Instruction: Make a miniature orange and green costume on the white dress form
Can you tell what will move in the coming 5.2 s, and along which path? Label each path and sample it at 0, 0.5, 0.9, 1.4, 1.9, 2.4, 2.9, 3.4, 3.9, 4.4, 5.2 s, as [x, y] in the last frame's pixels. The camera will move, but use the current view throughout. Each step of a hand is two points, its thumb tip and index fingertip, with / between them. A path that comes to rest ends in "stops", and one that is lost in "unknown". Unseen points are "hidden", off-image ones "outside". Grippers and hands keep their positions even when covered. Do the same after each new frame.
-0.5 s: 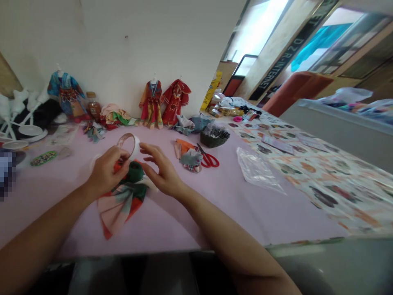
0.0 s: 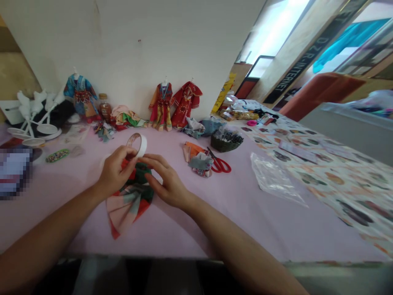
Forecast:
roll of white tape: [137, 146] [151, 154] [147, 151] [151, 154] [156, 176] [145, 165] [146, 159] [136, 141] [125, 136] [129, 141] [130, 142]
left hand: [135, 157]/[137, 156] [142, 169]/[149, 171] [139, 166]/[148, 168] [143, 171]/[150, 170] [145, 167]/[147, 174] [146, 174]/[140, 178] [142, 169]/[141, 170] [134, 151]/[133, 151] [119, 142]/[123, 145] [122, 147]/[122, 150] [123, 143]/[126, 146]
right hand: [146, 175]/[136, 161] [160, 157]/[161, 142] [158, 158]/[153, 141] [159, 157]/[161, 136] [163, 168]/[152, 164] [161, 161]/[152, 148] [154, 158]/[152, 146] [132, 152]/[136, 148] [119, 145]/[124, 142] [124, 148]/[131, 149] [128, 145]/[135, 144]

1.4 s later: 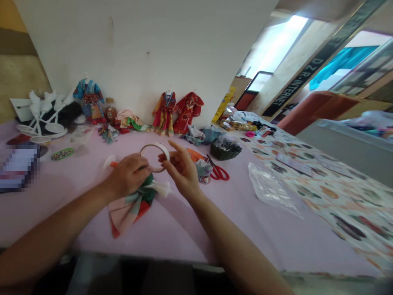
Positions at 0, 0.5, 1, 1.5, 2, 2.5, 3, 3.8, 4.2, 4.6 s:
roll of white tape: [155, 157] [158, 178] [148, 167] [150, 162] [142, 144] [131, 139] [134, 144] [136, 145] [133, 144] [127, 141]
left hand: [146, 173]/[152, 173] [149, 169]/[150, 176] [149, 176]/[143, 179] [145, 171]/[144, 172] [138, 153]/[137, 154] [125, 144]/[127, 148] [126, 149]/[126, 151] [129, 145]/[130, 148] [130, 146]/[131, 151] [127, 145]/[127, 150]
right hand: [163, 161]/[164, 141] [166, 171]/[156, 166] [164, 165]/[156, 152] [157, 161]/[155, 150] [138, 154]/[140, 151] [125, 147]/[129, 145] [129, 150]/[135, 151] [133, 147]/[139, 147] [133, 144]/[139, 147] [127, 149]/[131, 148]

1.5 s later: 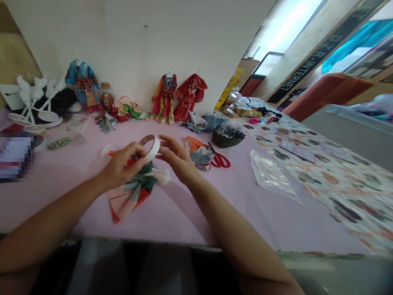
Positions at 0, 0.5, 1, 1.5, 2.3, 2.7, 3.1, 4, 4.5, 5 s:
roll of white tape: [149, 149] [140, 131] [129, 126] [133, 131] [134, 132] [131, 131] [125, 128] stops
left hand: [144, 158]/[143, 159] [137, 141]/[136, 141] [122, 132]/[126, 135] [124, 136]/[124, 139] [126, 132]/[129, 136] [128, 134]/[130, 139] [125, 132]/[126, 138] [124, 131]/[126, 137] [122, 135]/[127, 136] [126, 136]/[129, 137]
right hand: [157, 148]/[155, 137] [136, 141]/[139, 137] [123, 134]/[127, 132] [127, 138]/[134, 139] [131, 134]/[138, 134] [131, 131]/[138, 134] [125, 136]/[129, 135] [227, 122]/[225, 124] [236, 125]/[231, 129] [229, 121]/[229, 116]

